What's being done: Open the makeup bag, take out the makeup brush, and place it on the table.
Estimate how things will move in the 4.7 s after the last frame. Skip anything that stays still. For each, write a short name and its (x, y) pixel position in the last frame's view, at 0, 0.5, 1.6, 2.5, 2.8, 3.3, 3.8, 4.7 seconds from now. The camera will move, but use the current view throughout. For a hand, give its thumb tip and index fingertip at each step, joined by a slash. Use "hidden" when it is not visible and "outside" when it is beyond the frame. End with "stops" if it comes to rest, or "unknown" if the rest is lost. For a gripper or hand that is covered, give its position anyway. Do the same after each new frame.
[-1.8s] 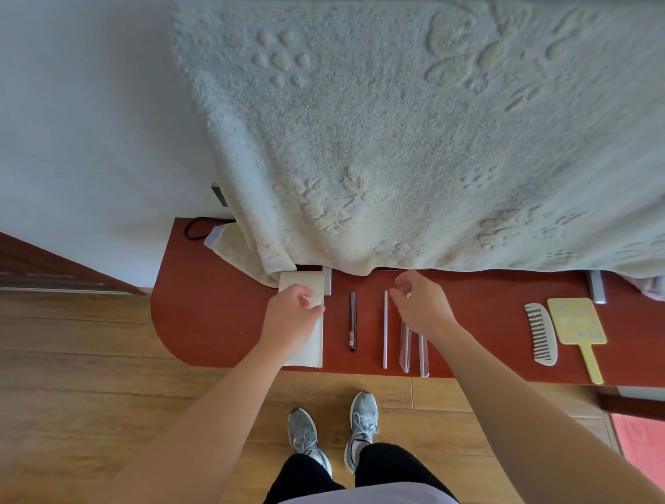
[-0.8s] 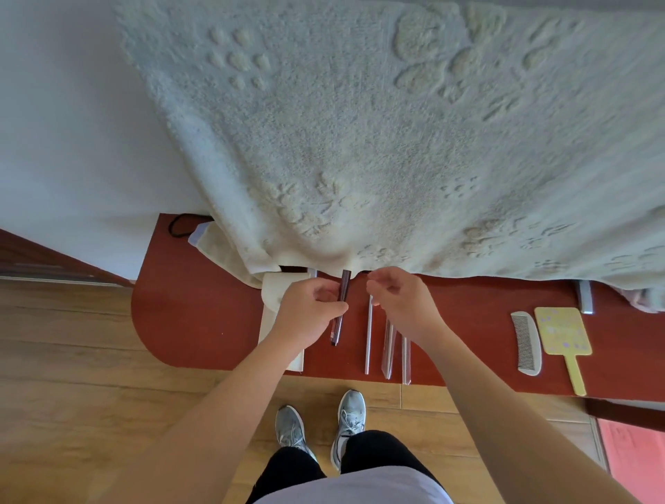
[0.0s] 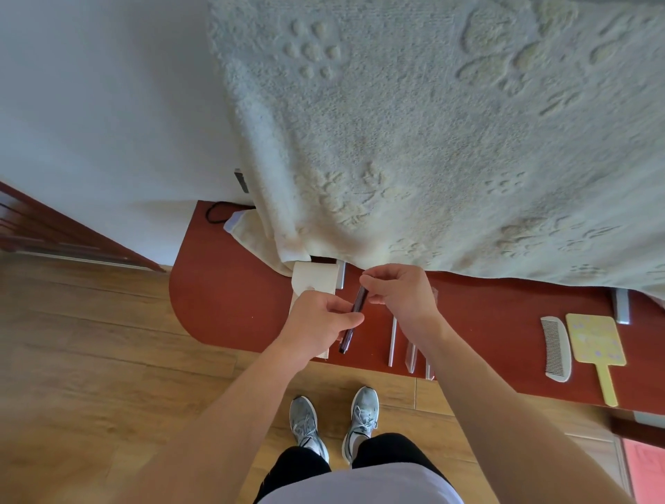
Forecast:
dark eyeliner pen: (353, 320) (321, 318) (366, 312) stops
dark pen cap: (363, 292) (354, 312) hidden (343, 319) stops
thin pale pink makeup pencil: (393, 339) (393, 339) (393, 339) (393, 339) (393, 339) (403, 318) (367, 346) (322, 358)
small pale pencil cap: hidden hidden hidden hidden hidden hidden (376, 303) (354, 311)
left hand: (362, 313)/(360, 313) (327, 317)/(329, 314) (375, 310)/(368, 313) (403, 311)/(391, 305) (396, 319)/(393, 322) (402, 310)/(402, 300) (369, 334)/(373, 330) (326, 344)/(329, 347)
right hand: (361, 279)/(361, 279) (353, 296)/(356, 295) (417, 300)/(420, 293) (445, 310)/(449, 305) (454, 320)/(458, 312) (442, 294)/(440, 296) (375, 293)/(376, 302) (353, 296)/(354, 303)

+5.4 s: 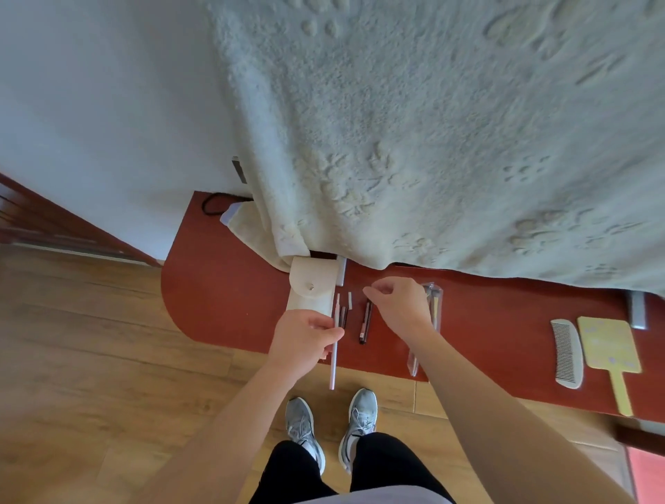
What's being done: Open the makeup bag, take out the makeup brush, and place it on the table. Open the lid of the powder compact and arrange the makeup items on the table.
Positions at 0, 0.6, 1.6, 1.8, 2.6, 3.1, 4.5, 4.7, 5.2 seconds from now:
thin pale pink makeup pencil: (335, 342) (398, 330) (398, 326) (398, 326) (398, 326) (398, 326) hidden hidden hidden
left hand: (341, 328)/(339, 328) (408, 318)/(401, 311) (406, 300)/(395, 278) (417, 305)/(406, 268) outside outside outside outside outside
right hand: (368, 285)/(371, 286) (454, 319)/(459, 311) (457, 316)/(475, 300) (463, 325)/(494, 305) outside outside outside outside outside

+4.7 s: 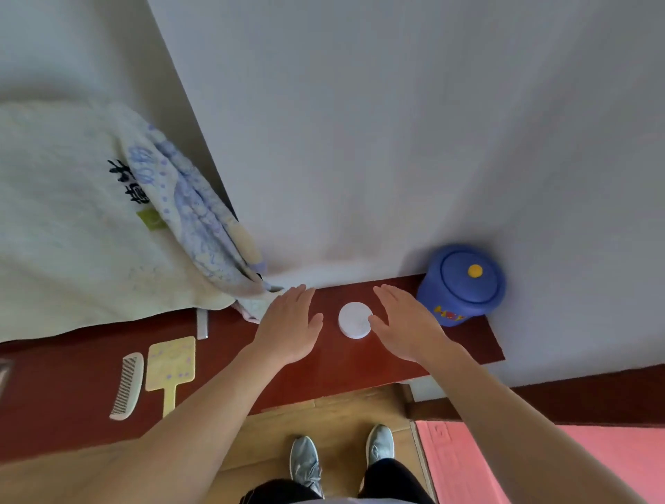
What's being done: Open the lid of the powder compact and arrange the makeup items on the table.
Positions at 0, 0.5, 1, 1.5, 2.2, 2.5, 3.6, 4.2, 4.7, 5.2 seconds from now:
left hand: (321, 310)/(311, 283) (351, 340)/(330, 297) (359, 338)/(335, 299) (358, 337)/(333, 299) (359, 338)/(332, 302) (362, 343)/(327, 306) (354, 347)/(314, 303) (322, 322)/(301, 286) (309, 319)/(296, 314) (292, 396)/(281, 380)
right hand: (371, 312)/(377, 281) (360, 335)/(350, 291) (360, 333)/(350, 295) (362, 336)/(350, 300) (373, 316)/(365, 296) (369, 303)/(360, 296) (369, 303)/(365, 285) (380, 303)/(382, 281) (393, 309)/(395, 284) (400, 359)/(392, 341)

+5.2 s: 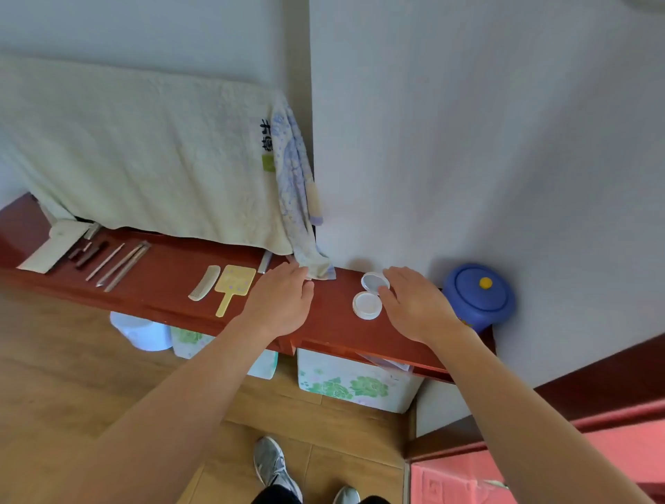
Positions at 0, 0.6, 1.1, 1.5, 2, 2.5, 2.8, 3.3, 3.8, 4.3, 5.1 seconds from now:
makeup brush in clear sleeve: (128, 267) (128, 267) (128, 267) (128, 267) (128, 267) (128, 267) (128, 267) (128, 267) (128, 267) (128, 264) (154, 269)
left hand: (307, 281)/(304, 278) (115, 331)/(115, 306) outside outside outside outside outside (28, 217)/(44, 208) (103, 250)/(111, 246) (119, 263)/(124, 259) (137, 269)/(141, 266)
right hand: (385, 286)/(387, 282) (203, 306)/(217, 297) outside/(7, 330) outside outside outside/(14, 220) (28, 212)/(51, 210) (65, 217)/(89, 216) (115, 257)/(127, 258) (124, 266)/(137, 262) (151, 274)/(152, 273)

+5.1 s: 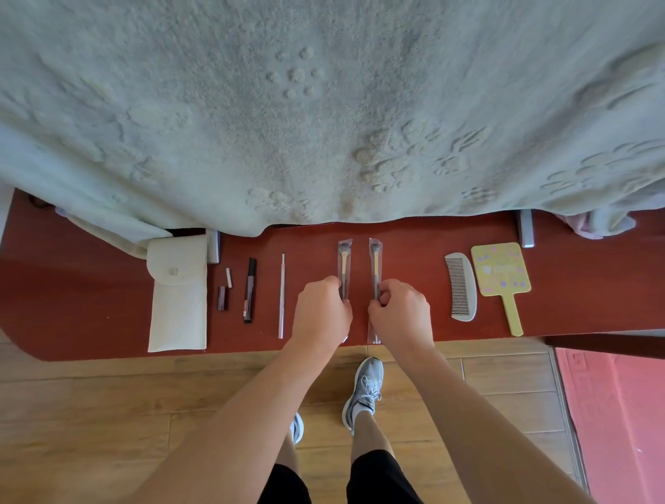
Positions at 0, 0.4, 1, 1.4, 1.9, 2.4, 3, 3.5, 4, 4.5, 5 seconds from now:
dark eyeliner pen: (249, 290) (249, 290) (249, 290) (249, 290) (253, 289) (290, 285) (308, 287) (306, 290) (292, 307) stops
dark pen cap: (222, 298) (222, 298) (222, 298) (222, 298) (222, 298) (222, 298) (222, 298) (222, 298) (219, 293) (227, 293) (252, 307)
thin pale pink makeup pencil: (282, 296) (282, 296) (282, 296) (282, 296) (282, 289) (318, 288) (329, 290) (330, 291) (319, 313) stops
small pale pencil cap: (229, 277) (229, 277) (229, 277) (229, 277) (229, 277) (229, 277) (229, 277) (229, 277) (229, 277) (231, 279) (257, 274)
left hand: (345, 296)/(339, 286) (353, 295)/(347, 285) (353, 295)/(342, 283) (251, 287)/(243, 274) (257, 295)/(254, 291) (297, 289)/(290, 278) (318, 293)/(308, 282) (318, 293)/(305, 279) (215, 292)/(214, 291) (220, 292)/(223, 297) (249, 305)/(251, 307)
right hand: (381, 301)/(378, 297) (387, 298)/(384, 294) (386, 295)/(385, 287) (298, 293)/(305, 278) (284, 299)/(287, 289) (319, 295)/(320, 285) (332, 300)/(332, 298) (333, 299)/(334, 293) (253, 282)/(248, 252) (233, 285)/(221, 269) (262, 278)/(253, 270)

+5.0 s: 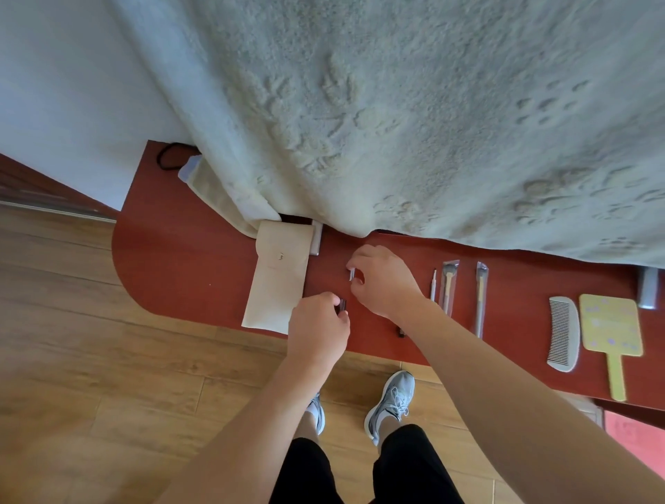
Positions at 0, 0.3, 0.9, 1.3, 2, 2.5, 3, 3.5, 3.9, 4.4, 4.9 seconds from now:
dark pen cap: (342, 306) (369, 318) (390, 321) (390, 320) (387, 325) (387, 325) (387, 325) (387, 325) hidden hidden hidden
small pale pencil cap: (352, 274) (374, 281) (388, 285) stops
cream makeup pouch: (277, 276) (277, 276) (277, 276) (277, 276) (277, 276) (277, 276) (277, 277) (280, 279) (327, 283) (343, 293) (343, 292)
left hand: (344, 304)/(344, 306) (370, 319)/(372, 319) (393, 318)/(390, 308) (393, 318)/(387, 308) (378, 313)/(362, 289) (290, 328)/(278, 259) (246, 328)/(246, 258) (247, 328)/(249, 259) (258, 330)/(262, 263) (284, 334)/(292, 268) (283, 334)/(292, 269)
right hand: (359, 279)/(349, 270) (381, 286)/(373, 276) (396, 291)/(386, 281) (397, 291)/(388, 279) (385, 287)/(379, 269) (299, 295)/(318, 263) (288, 296)/(299, 289) (298, 296)/(293, 279) (344, 299)/(348, 278) (358, 309)/(361, 291) (368, 313)/(365, 283)

